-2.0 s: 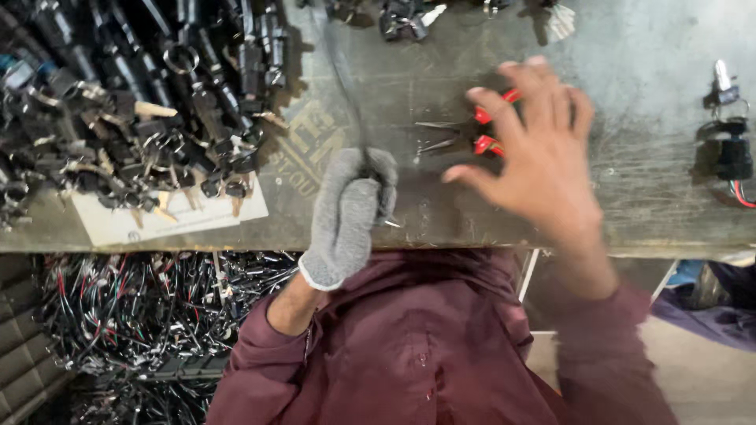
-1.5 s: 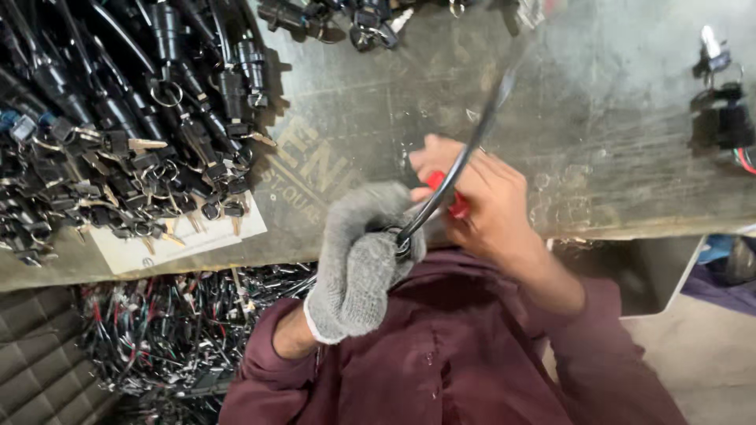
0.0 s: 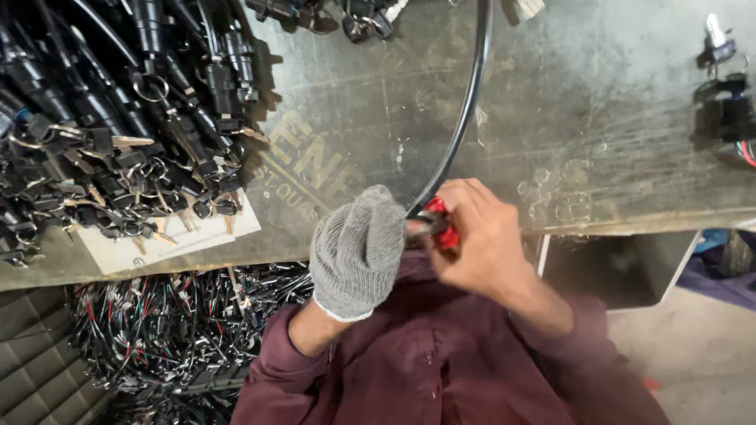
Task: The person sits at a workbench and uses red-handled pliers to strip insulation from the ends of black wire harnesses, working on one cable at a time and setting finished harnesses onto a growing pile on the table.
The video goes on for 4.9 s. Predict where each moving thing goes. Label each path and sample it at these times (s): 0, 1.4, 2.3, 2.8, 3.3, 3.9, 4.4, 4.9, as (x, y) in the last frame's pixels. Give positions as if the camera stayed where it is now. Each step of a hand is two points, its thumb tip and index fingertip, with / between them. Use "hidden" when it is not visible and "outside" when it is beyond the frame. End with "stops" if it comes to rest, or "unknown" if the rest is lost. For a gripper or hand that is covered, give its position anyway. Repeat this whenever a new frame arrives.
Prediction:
red and yellow pliers: (441, 224) (459, 113) stops
black key-switch wire harness: hidden hidden (358, 246) (529, 315) (359, 133) (293, 225) (324, 135) (325, 198)
left hand: (394, 231)/(393, 194) (338, 135)/(285, 74) (380, 235)/(389, 198) (501, 331)/(507, 307) (373, 213)/(393, 195) (409, 223)/(364, 159) (409, 206)/(377, 168) (411, 268)/(422, 226)

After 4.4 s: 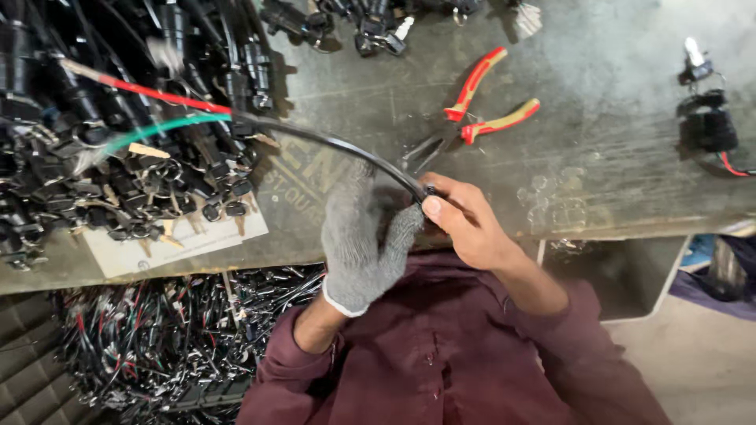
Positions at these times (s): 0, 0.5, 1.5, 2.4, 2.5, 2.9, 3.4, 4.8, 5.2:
red and yellow pliers: (462, 125) (462, 125) (475, 126) (452, 201) (447, 206) (455, 222) (440, 230) (439, 158) (439, 158)
black key-switch wire harness: (333, 142) (333, 202) (385, 101) (457, 142) (448, 115) (466, 119) (476, 134) outside outside
left hand: (415, 209)/(384, 173) (417, 268)/(427, 227) (379, 206)/(391, 189) (409, 261)/(390, 196) (425, 246)/(399, 186) (403, 240)/(393, 196) (406, 261)/(388, 197) (349, 123)/(325, 58) (353, 119)/(334, 75)
right hand: (430, 204)/(416, 204) (436, 240)/(407, 226) (466, 151)/(489, 105) (427, 213)/(436, 185) (433, 217)/(438, 186) (442, 229)/(455, 205) (413, 227)/(439, 213) outside outside

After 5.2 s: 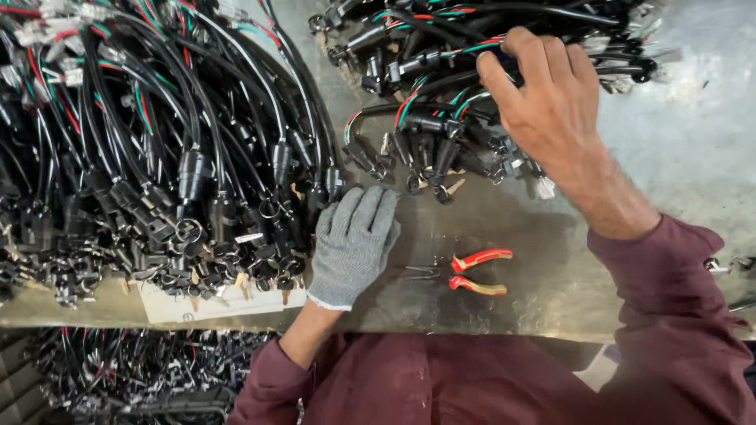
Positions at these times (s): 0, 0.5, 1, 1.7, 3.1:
bundle of black wire harnesses: (502, 50) (536, 68) (488, 46) (463, 85) (556, 114)
left hand: (393, 223)/(388, 193) (393, 224)/(390, 191) (396, 220)/(391, 188) (391, 216)/(387, 188) (369, 189)/(360, 157)
right hand: (497, 75)/(490, 51) (521, 72)/(530, 61) (498, 60)/(492, 25) (446, 86)/(445, 77) (581, 125)/(572, 97)

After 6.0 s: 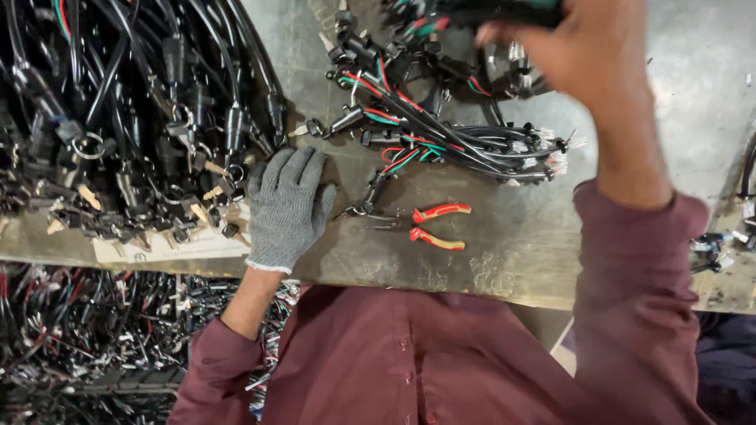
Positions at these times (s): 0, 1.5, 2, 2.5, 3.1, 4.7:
bundle of black wire harnesses: (496, 14) (448, 124) stops
black key-switch wire harness: hidden hidden hidden (638, 124) (554, 243) (401, 157)
left hand: (331, 189)/(318, 154) (351, 190)/(331, 149) (350, 185)/(331, 145) (351, 188)/(330, 148) (428, 273)/(436, 254) (399, 228)/(417, 205)

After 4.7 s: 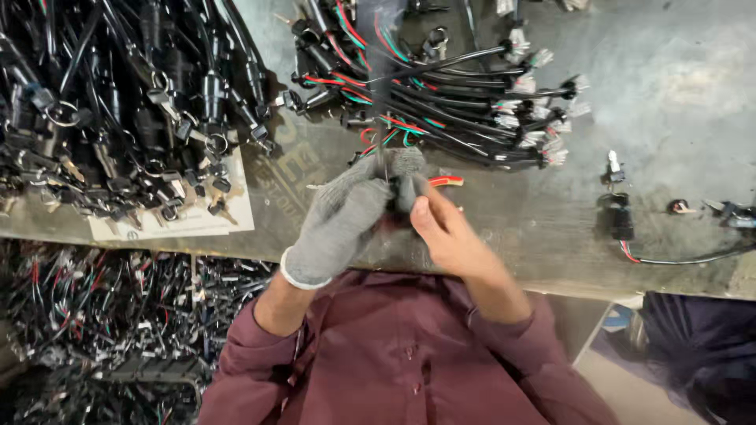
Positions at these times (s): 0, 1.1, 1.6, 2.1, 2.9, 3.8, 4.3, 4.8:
red and yellow pliers: (435, 184) (435, 184) (435, 184) (410, 200) (423, 213) (425, 218) (435, 238) (438, 237)
black key-switch wire harness: (383, 124) (366, 137) (319, 251) (367, 119) (455, 141) (437, 139) (445, 146) (468, 158)
left hand: (377, 194)/(398, 171) (410, 226)/(399, 173) (404, 270)/(412, 246) (381, 199)/(391, 179) (379, 222)/(383, 189) (397, 242)/(384, 186) (398, 248)/(389, 195) (416, 261)/(403, 201)
right hand: (412, 195)/(408, 187) (421, 221)/(407, 217) (415, 268)/(378, 226) (400, 242)/(423, 191) (406, 215)/(417, 190) (409, 227)/(423, 209) (419, 238)/(439, 226) (426, 246)/(439, 221)

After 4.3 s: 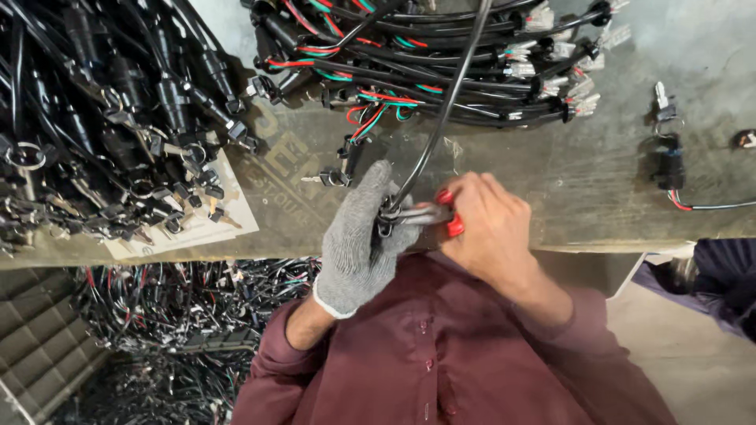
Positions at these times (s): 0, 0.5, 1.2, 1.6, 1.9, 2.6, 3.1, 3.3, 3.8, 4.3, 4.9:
red and yellow pliers: (448, 213) (452, 211) (450, 214) (455, 223) (451, 222) (454, 220) (460, 230) (453, 216) (436, 180) stops
black key-switch wire harness: (448, 106) (476, 118) (454, 108) (482, 190) (491, 176) (493, 162) (491, 175) (496, 179) (208, 134) hidden hidden
black key-switch wire harness: hidden hidden hidden hidden hidden hidden hidden hidden hidden (341, 95) (341, 160)
left hand: (407, 229)/(388, 176) (428, 242)/(404, 182) (401, 220)/(397, 179) (431, 265)/(435, 192) (427, 262)/(425, 189) (437, 271)/(439, 196) (436, 270)/(436, 191) (433, 283)/(443, 205) (258, 198)/(224, 170) (315, 113)/(301, 83) (355, 306)/(357, 271)
right hand: (432, 210)/(451, 197) (441, 217)/(451, 189) (432, 217)/(450, 202) (402, 214)/(429, 199) (400, 219)/(426, 200) (410, 183)/(430, 190) (414, 219)/(435, 201) (404, 211)/(434, 207) (406, 196)/(427, 151) (358, 100)/(344, 84) (440, 139)/(444, 119)

